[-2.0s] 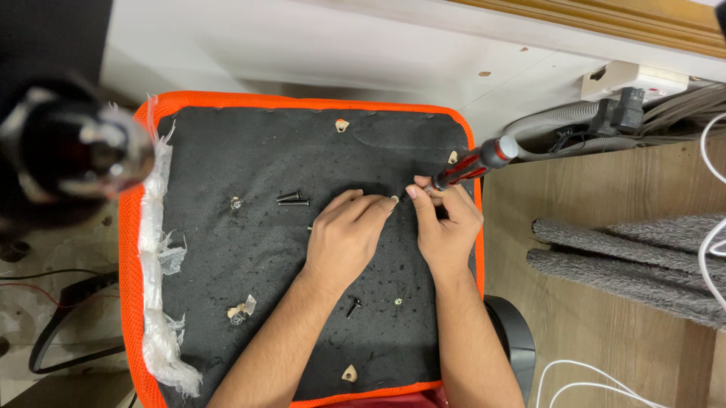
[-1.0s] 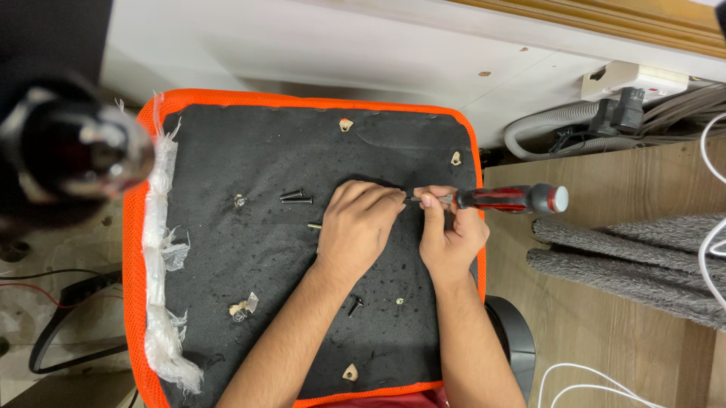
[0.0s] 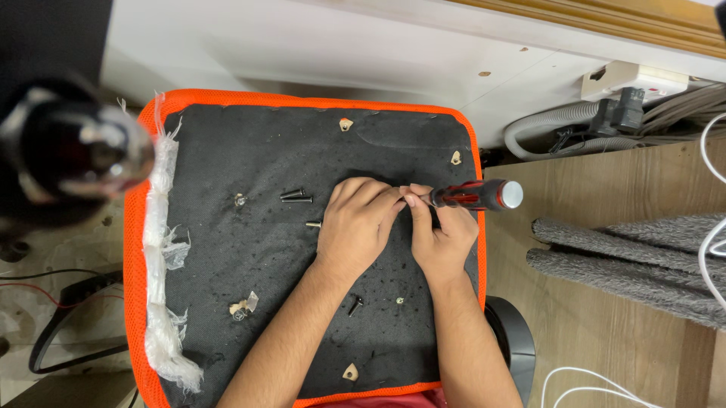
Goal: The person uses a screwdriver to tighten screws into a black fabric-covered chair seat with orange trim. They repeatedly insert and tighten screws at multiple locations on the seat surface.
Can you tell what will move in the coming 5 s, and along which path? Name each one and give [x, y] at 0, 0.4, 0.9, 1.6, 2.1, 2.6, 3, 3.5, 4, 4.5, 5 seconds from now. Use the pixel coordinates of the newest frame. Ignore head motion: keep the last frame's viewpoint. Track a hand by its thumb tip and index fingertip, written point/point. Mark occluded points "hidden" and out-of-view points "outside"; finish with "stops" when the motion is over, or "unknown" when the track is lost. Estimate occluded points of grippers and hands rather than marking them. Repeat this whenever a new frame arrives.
red and black screwdriver: [470, 196] [468, 180] [454, 202] [452, 201] [450, 199] [441, 202] [460, 204] [469, 200] [446, 199] [462, 203] [461, 206]
left hand: [402, 201]/[400, 193] [403, 201]/[400, 195] [399, 201]/[399, 196] [399, 202]/[398, 197] [399, 202]/[398, 196] [397, 203]/[395, 196] [398, 202]/[396, 193] [394, 207]/[391, 179] stops

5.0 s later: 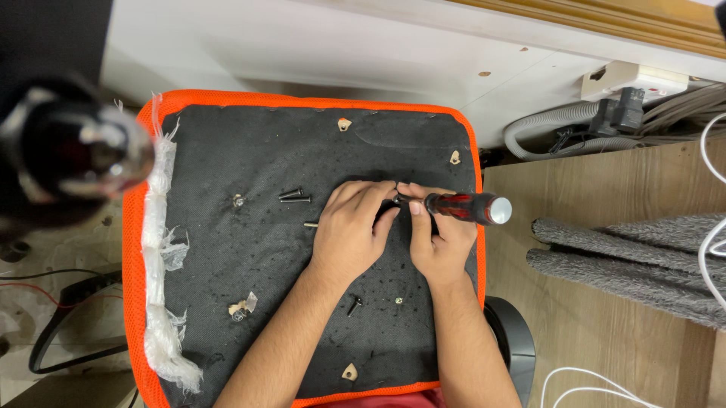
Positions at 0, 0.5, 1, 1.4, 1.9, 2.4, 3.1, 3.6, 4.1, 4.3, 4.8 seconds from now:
red and black screwdriver: [461, 206] [460, 205] [467, 210] [467, 210] [457, 198] [462, 202] [453, 213] [457, 195] [459, 198] [459, 203] [439, 212]
left hand: [393, 209]/[391, 184] [393, 209]/[391, 184] [391, 207]/[388, 184] [390, 208]/[387, 185] [390, 208]/[387, 186] [391, 212]/[389, 188] [394, 225]/[391, 195] stops

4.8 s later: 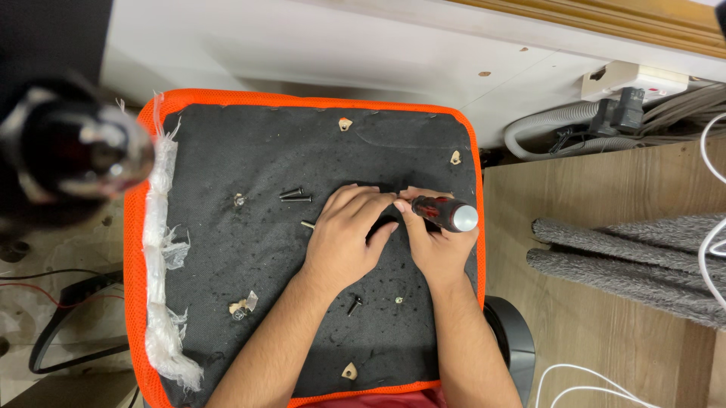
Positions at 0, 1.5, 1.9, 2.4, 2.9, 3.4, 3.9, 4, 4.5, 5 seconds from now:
red and black screwdriver: [440, 212] [428, 209] [425, 212] [417, 204] [437, 212] [433, 195] [425, 198] [428, 192] [420, 209] [433, 216]

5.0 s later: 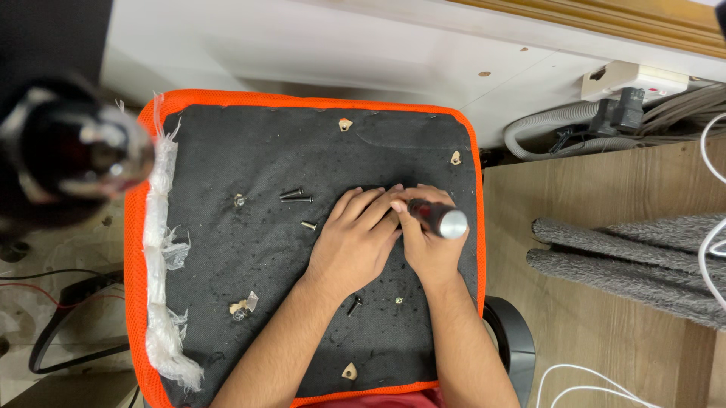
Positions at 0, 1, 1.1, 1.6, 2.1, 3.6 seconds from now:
red and black screwdriver: [433, 216] [475, 187] [473, 182] [483, 178] [483, 187] [480, 183]
right hand: [393, 200]/[402, 194] [416, 195]/[428, 197] [418, 195]/[427, 196] [419, 192]/[424, 183] [418, 191]/[420, 186] [419, 189]/[428, 187]

